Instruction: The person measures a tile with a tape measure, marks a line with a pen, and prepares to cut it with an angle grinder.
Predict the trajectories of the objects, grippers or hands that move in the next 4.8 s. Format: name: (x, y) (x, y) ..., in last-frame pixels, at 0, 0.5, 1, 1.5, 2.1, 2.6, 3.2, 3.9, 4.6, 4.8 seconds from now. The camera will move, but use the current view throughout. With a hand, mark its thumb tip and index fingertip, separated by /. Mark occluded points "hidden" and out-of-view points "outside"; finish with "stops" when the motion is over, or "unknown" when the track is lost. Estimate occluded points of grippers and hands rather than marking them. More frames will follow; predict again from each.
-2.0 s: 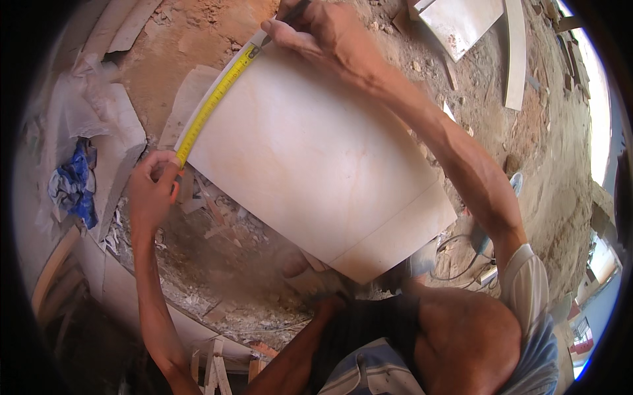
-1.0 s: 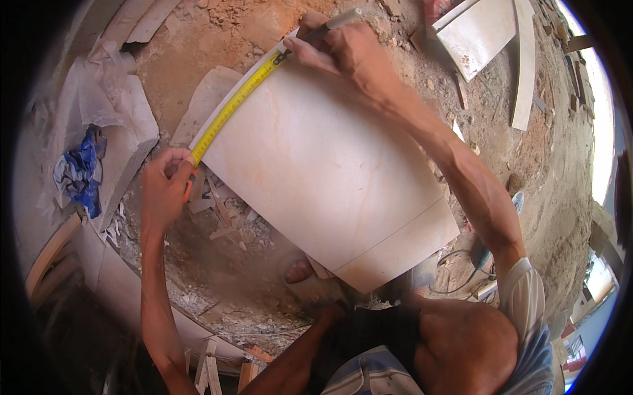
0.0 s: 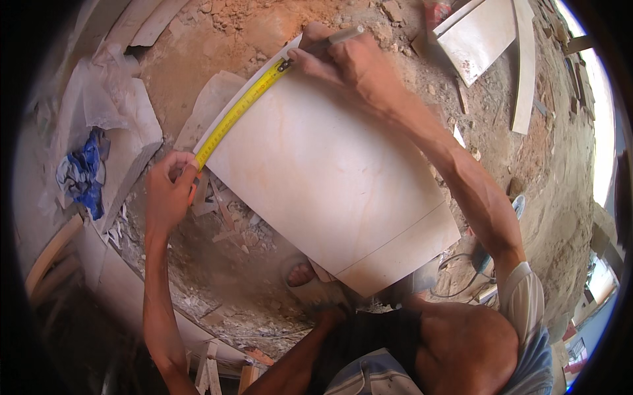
orange tape measure with yellow blade: (226, 122) (226, 125) (363, 243) (364, 245) (366, 238) (363, 242) (355, 242) stops
black marker pen: (324, 42) (437, 44) (473, 211) (483, 214) (483, 210) (477, 210) (458, 220) (454, 224) stops
white pen cap: (348, 35) (497, 58) (490, 251) (497, 242) (500, 240) (498, 240) (487, 235) (481, 234) stops
left hand: (194, 163)/(197, 165) (190, 168)/(192, 166) (314, 272)/(313, 270) (323, 273)/(324, 273) (326, 267)/(324, 267) (325, 268)/(323, 266) (316, 273)/(315, 269) stops
right hand: (294, 58)/(309, 54) (402, 37)/(396, 37) (459, 199)/(448, 180) (467, 199)/(460, 181) (470, 199)/(463, 180) (463, 203)/(464, 180) (435, 214)/(440, 206) (423, 222)/(431, 213) stops

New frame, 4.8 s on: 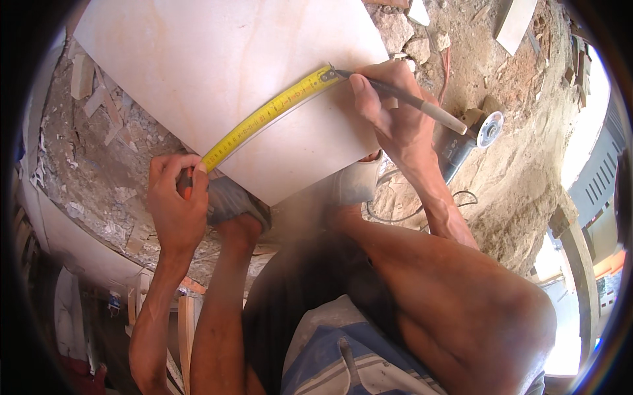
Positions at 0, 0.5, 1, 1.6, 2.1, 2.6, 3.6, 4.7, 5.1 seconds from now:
orange tape measure with yellow blade: (251, 123) (252, 124) (178, 125) (119, 139) stops
black marker pen: (399, 94) (397, 93) (503, 103) (536, 32) (549, 46) (478, 120) (376, 163) (379, 157) (395, 154)
white pen cap: (445, 118) (441, 119) (527, 155) (523, 19) (503, 62) (444, 150) (376, 198) hidden hidden
long narrow cream tile strip: (517, 24) (517, 24) (517, 24) (517, 24) hidden hidden (217, 33) (238, 41) (235, 31)
left hand: (199, 168)/(198, 164) (198, 167)/(197, 163) (158, 200)/(155, 188) (129, 166)/(103, 161) (121, 159)/(89, 154) unknown
right hand: (348, 86)/(362, 74) (347, 85)/(360, 73) (493, 78)/(483, 59) (500, 6)/(521, 15) (525, 18)/(548, 40) (404, 113)/(479, 83) (358, 169)/(355, 162) (373, 171)/(369, 165) (372, 159)/(381, 160)

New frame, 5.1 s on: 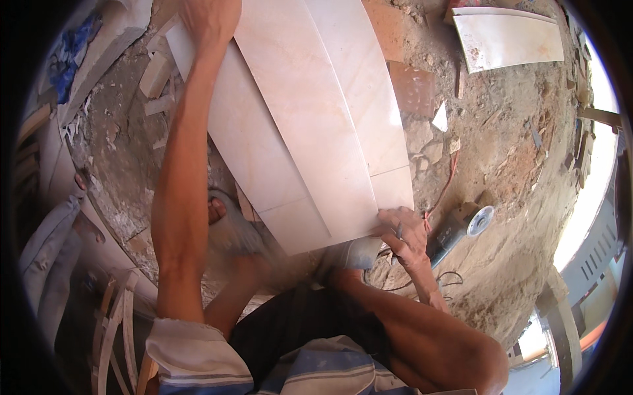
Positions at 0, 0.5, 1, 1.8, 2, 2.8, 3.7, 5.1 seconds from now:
black marker pen: (398, 234) (401, 234) (404, 230) (401, 237) (402, 237) (399, 236) (439, 176) hidden
long narrow cream tile strip: (307, 114) (316, 127) (316, 124) (302, 82) (302, 84) (304, 103) (302, 89) (302, 76)
left hand: outside outside outside outside outside outside outside (303, 153)/(307, 66)
right hand: (378, 234)/(386, 237) (381, 233)/(388, 237) (383, 235)/(388, 234) (388, 242)/(386, 238) (388, 242)/(385, 238) (384, 239)/(382, 235) (441, 179)/(439, 157) outside

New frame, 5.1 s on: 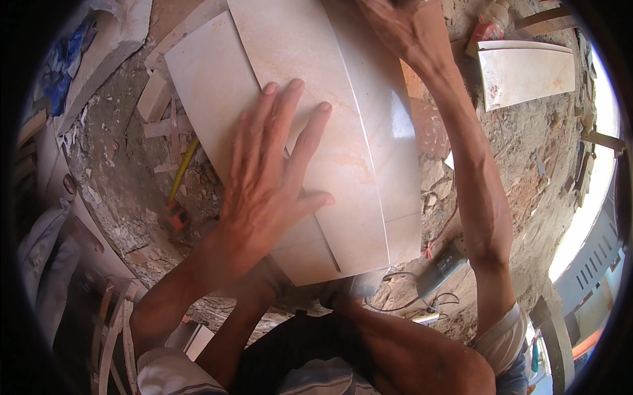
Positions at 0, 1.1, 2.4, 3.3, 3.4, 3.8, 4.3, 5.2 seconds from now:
black marker pen: hidden (421, 182) (387, 259) (462, 254) (484, 262) (527, 224) (518, 209) (478, 156)
white pen cap: hidden (453, 208) (375, 285) (443, 289) (455, 299) (513, 240) (514, 213) (501, 117)
long narrow cream tile strip: (326, 133) (338, 178) (322, 142) (583, 159) (605, 202) (560, 173) (542, 88) (546, 101)
left hand: (317, 197)/(328, 112) (313, 186)/(334, 108) outside unknown
right hand: outside (404, 172)/(401, 162) (349, 268)/(382, 250) (449, 248)/(462, 247) (479, 251)/(489, 253) (538, 209)/(533, 210) (537, 105)/(538, 110) (472, 154)/(448, 183)

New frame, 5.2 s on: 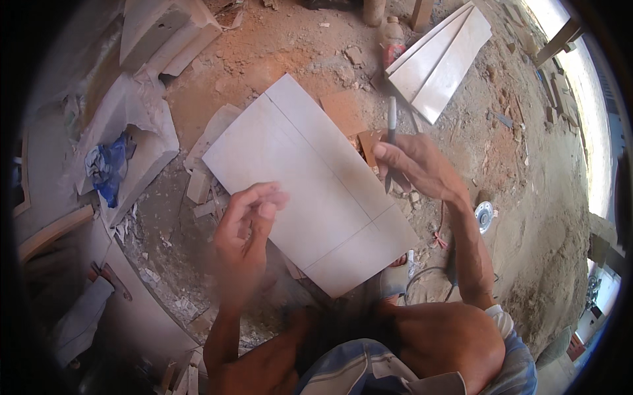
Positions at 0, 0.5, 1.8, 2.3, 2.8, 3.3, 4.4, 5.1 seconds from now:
black marker pen: (391, 143) (329, 276) (320, 290) (307, 259) (329, 220) (322, 218) hidden hidden
white pen cap: (392, 113) (313, 244) (304, 257) (296, 244) (281, 231) (282, 230) hidden hidden
left hand: (269, 204)/(269, 184) (306, 236)/(320, 223) (294, 248)/(296, 236) (285, 235)/(284, 226) (263, 226)/(277, 223) (263, 225)/(277, 221) (216, 187)/(214, 182) (205, 148)/(214, 144)
right hand: (378, 144)/(387, 170) (311, 251)/(325, 275) (304, 263)/(313, 281) (307, 244)/(300, 258) (352, 215)/(360, 189) (334, 216)/(341, 197) outside (539, 388)/(536, 368)

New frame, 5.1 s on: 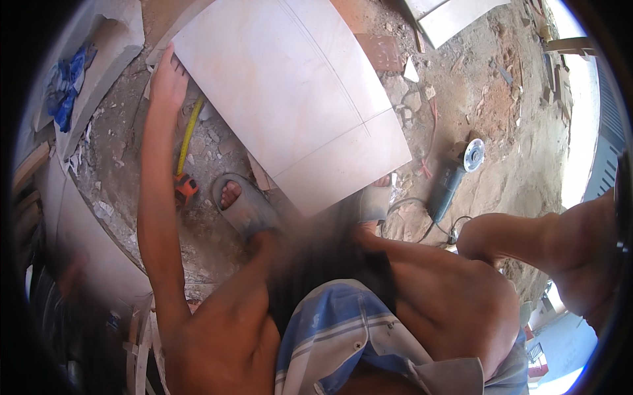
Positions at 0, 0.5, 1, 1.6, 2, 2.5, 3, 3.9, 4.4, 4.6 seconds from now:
large cream ceramic tile: (292, 94) (294, 92) (305, 74) (296, 53) (287, 50) (272, 50) (295, 52) (273, 62) (228, 72) (228, 72)
angle grinder: (452, 181) (452, 181) (452, 181) (452, 181) (452, 181) (452, 181) (458, 179) (527, 143) (425, 51) (401, 144)
left hand: (171, 43)/(182, 42) (175, 32)/(191, 24) (153, 100)/(163, 85) (176, 134)/(184, 120) (181, 131)/(185, 124) (180, 137)/(185, 137) (182, 126)/(187, 125) (221, 150)/(215, 145) (213, 132)/(206, 113) (334, 84)/(402, 105)

